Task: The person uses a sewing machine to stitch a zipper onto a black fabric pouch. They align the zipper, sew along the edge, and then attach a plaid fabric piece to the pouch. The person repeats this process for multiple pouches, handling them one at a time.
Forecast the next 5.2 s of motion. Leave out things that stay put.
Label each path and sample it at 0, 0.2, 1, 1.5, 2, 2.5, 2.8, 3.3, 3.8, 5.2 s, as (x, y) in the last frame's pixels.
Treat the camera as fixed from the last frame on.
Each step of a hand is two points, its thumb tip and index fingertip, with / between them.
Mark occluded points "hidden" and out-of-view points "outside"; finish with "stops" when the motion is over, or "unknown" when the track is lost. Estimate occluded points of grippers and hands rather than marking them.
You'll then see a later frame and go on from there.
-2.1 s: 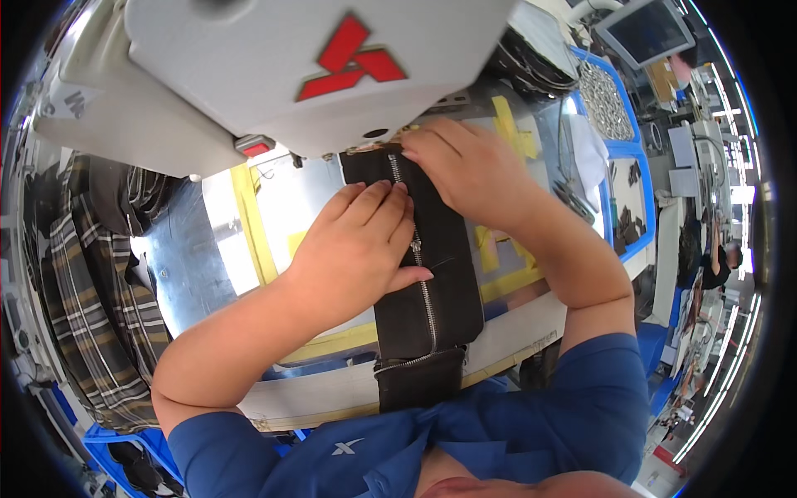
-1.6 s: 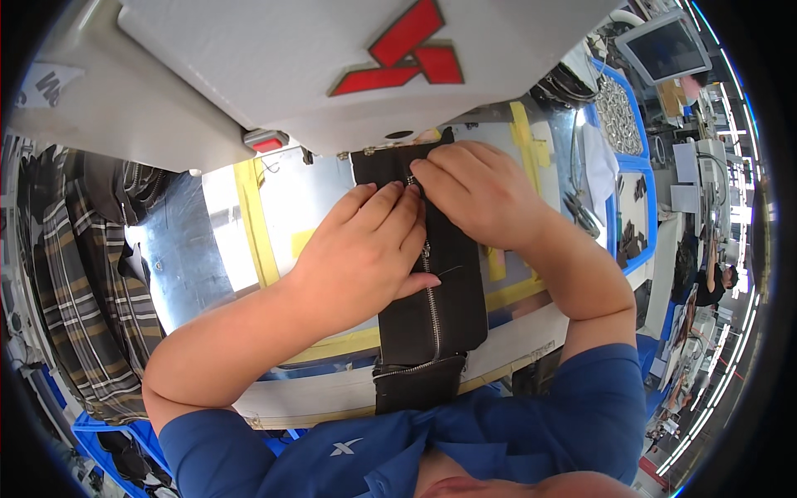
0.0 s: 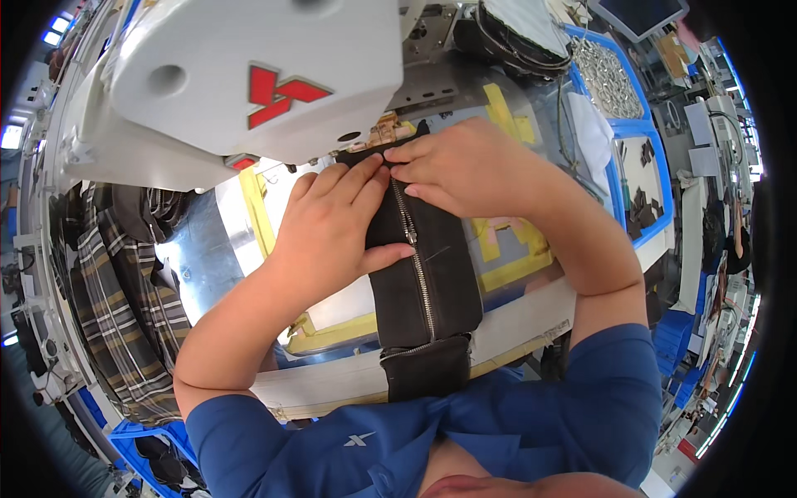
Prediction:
black zippered fabric panel: (418, 264) (410, 259) (387, 262) (382, 272) (382, 263) (409, 267) (411, 264) (421, 262) (422, 260) (420, 255)
metal D-ring with black tab: hidden hidden hidden hidden hidden (605, 59) (428, 97) (395, 169) (393, 162) (391, 157)
left hand: (396, 250)/(381, 173) (391, 248)/(372, 170) (373, 250)/(346, 174) (368, 245)/(339, 173) (362, 258)/(345, 169) (394, 257)/(379, 186) (395, 251)/(387, 191) (407, 250)/(396, 179) (406, 257)/(390, 178) (395, 230)/(382, 170)
right hand: (417, 191)/(408, 174) (409, 186)/(395, 170) (379, 188)/(373, 172) (391, 198)/(386, 176) (599, 73)/(597, 65) (598, 63)/(602, 60) (451, 105)/(442, 90) (409, 165)/(397, 159) (402, 154)/(406, 149) (407, 169)/(404, 160)

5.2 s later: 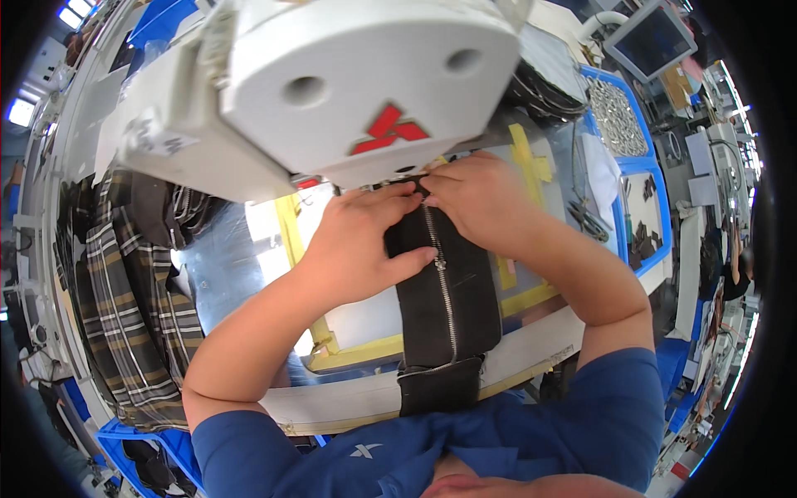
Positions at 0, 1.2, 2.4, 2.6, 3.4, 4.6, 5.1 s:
black zippered fabric panel: (443, 281) (413, 278) (416, 286) (417, 287) (420, 309) (426, 351) (426, 351)
metal D-ring with black tab: (421, 188) hidden hidden hidden (389, 184) stops
small black pocket with white lining: (552, 65) (552, 65) (552, 65) (552, 65) (552, 65) (403, 291) (393, 286)
left hand: (422, 257)/(412, 200) (405, 255)/(386, 196) (412, 302)/(375, 190) (413, 298)/(377, 187) (396, 300)/(374, 189) (373, 262)/(373, 225) (360, 251)/(362, 227)
right hand: (436, 200)/(433, 191) (409, 226)/(405, 188) (406, 269)/(406, 184) (407, 266)/(407, 183) (410, 293)/(422, 276) (431, 248)/(437, 231) (420, 254)/(418, 244)

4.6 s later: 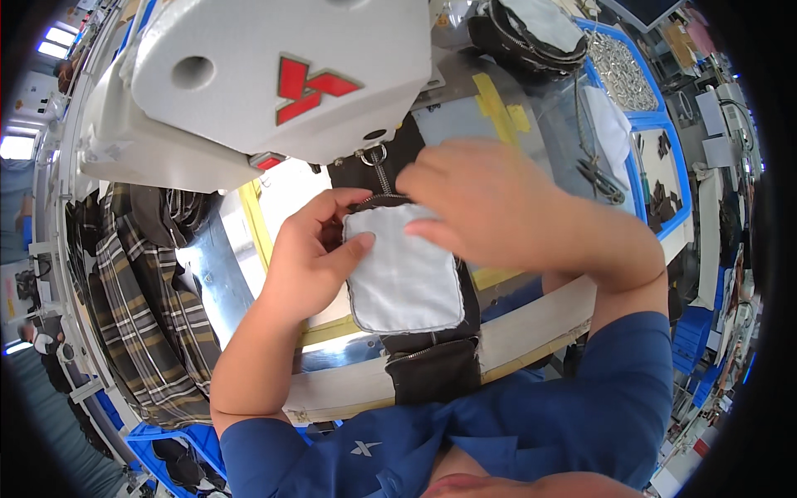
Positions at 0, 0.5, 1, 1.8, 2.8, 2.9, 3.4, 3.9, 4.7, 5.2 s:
small black pocket with white lining: (402, 266) (387, 260) (390, 271) (395, 275) (391, 245) (388, 236) (385, 215) (367, 211) (382, 201) (386, 200)
left hand: (370, 238)/(366, 199) (352, 227)/(349, 202) (363, 239)/(360, 216) (365, 242)/(363, 232) (349, 196)/(343, 198) (345, 179)/(337, 186) (337, 156)/(327, 138) (328, 155)/(319, 137) (337, 155)/(328, 137) (338, 158)/(333, 137)
right hand: (425, 218)/(428, 200) (414, 226)/(410, 215) (406, 221)/(393, 215) (393, 230)/(391, 222) (391, 181)/(391, 175) (388, 163)/(391, 159) (390, 133)/(399, 132) (382, 140)/(396, 137) (391, 134)/(409, 132) (394, 132)/(412, 129)

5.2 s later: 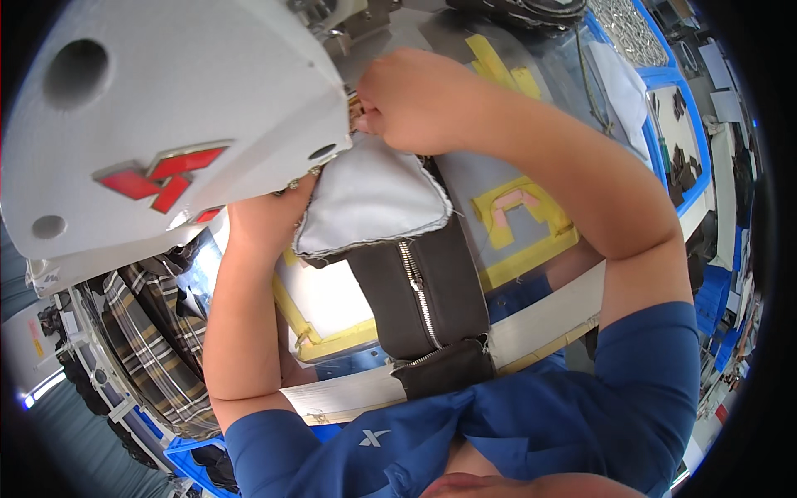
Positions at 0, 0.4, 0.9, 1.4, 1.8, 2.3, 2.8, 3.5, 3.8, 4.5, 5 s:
black zippered fabric panel: (416, 284) (416, 284) (416, 284) (416, 284) (416, 284) (416, 284) (416, 284) (402, 293) (413, 289) (430, 289) (447, 376)
small black pocket with white lining: (371, 199) (379, 193) (383, 197) (397, 199) (396, 195) (377, 200) (370, 199) (363, 178) (375, 174) (392, 170) (403, 145)
left hand: (313, 161)/(304, 139) (320, 154)/(307, 135) (307, 186)/(296, 167) (389, 269)/(377, 198) (378, 262)/(380, 185) (366, 265)/(357, 199) (363, 273)/(360, 203) (370, 269)/(363, 201) (377, 272)/(386, 207) (375, 258)/(373, 217) (336, 250)/(279, 200)
right hand: (369, 121)/(391, 114) (378, 124)/(397, 116) (366, 120)/(382, 112) (382, 115)/(396, 110) (378, 116)/(393, 109) (372, 129)/(389, 123) (367, 132)/(379, 124) (370, 132)/(384, 125) (385, 121)/(400, 116) (405, 117)/(415, 113) (471, 176)/(453, 141)

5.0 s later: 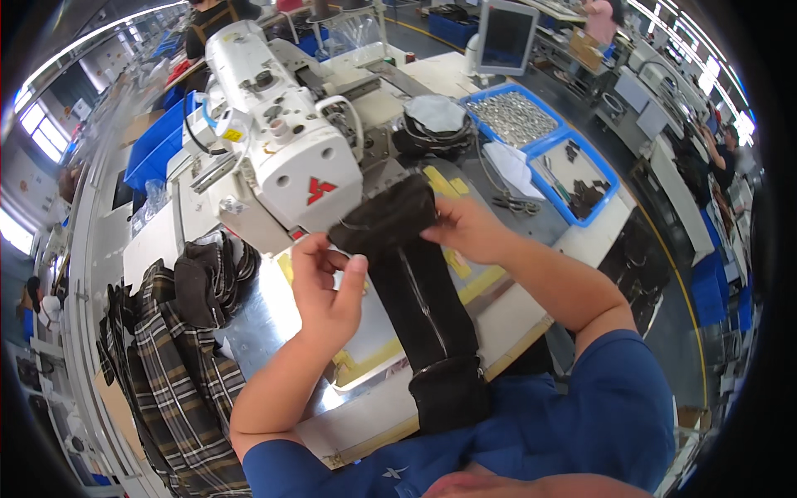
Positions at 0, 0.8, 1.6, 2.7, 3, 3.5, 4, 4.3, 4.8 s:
black zippered fabric panel: (423, 308) (704, 220) hidden hidden hidden hidden hidden hidden hidden
black zippered panel with plaid ends: (181, 380) (181, 380) (181, 380) (237, 371) (386, 361) (422, 324) (398, 311) (395, 307) (405, 309)
left hand: (357, 261)/(331, 236) (346, 254)/(340, 240) (260, 330)/(243, 319) (181, 436)/(154, 402) (415, 391)/(387, 337) (393, 288)/(385, 257) (382, 284)/(374, 258) (389, 283)/(371, 250) (405, 291)/(385, 259)

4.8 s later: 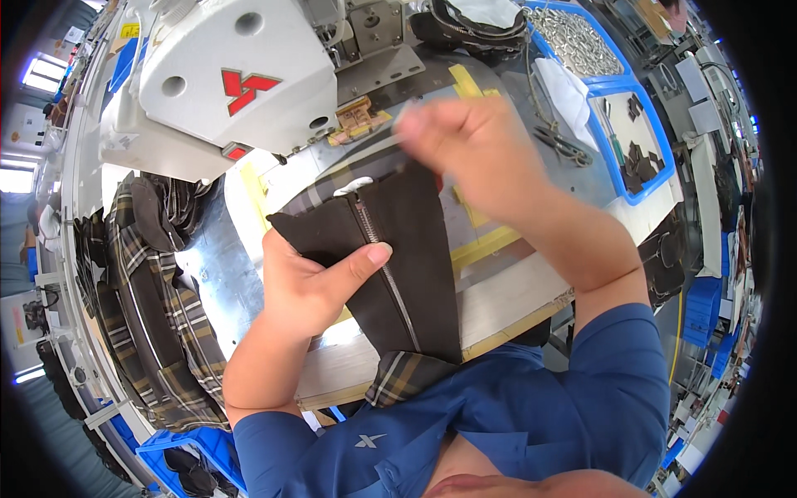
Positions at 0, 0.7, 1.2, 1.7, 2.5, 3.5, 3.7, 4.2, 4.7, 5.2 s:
black zippered panel with plaid ends: (385, 269) (414, 286) (402, 296) (409, 306) (391, 302) (395, 311) (399, 311) (387, 327) (388, 336) (390, 338)
left hand: (388, 247)/(368, 192) (417, 289)/(414, 252) (374, 283)/(381, 281) (370, 304)/(401, 297) (353, 287)/(366, 293) (364, 298)/(367, 309) (379, 313)/(364, 321) (345, 323)/(331, 308) (356, 314)/(359, 303) (374, 314)/(359, 310)
right hand: (403, 116)/(409, 162) (407, 232)/(410, 212) (404, 267)/(391, 217) (397, 263)/(384, 220) (424, 252)/(387, 208) (422, 288)/(402, 273) (413, 279)/(403, 274) (416, 294)/(412, 298) (405, 301)/(410, 305) (412, 303)/(413, 305)

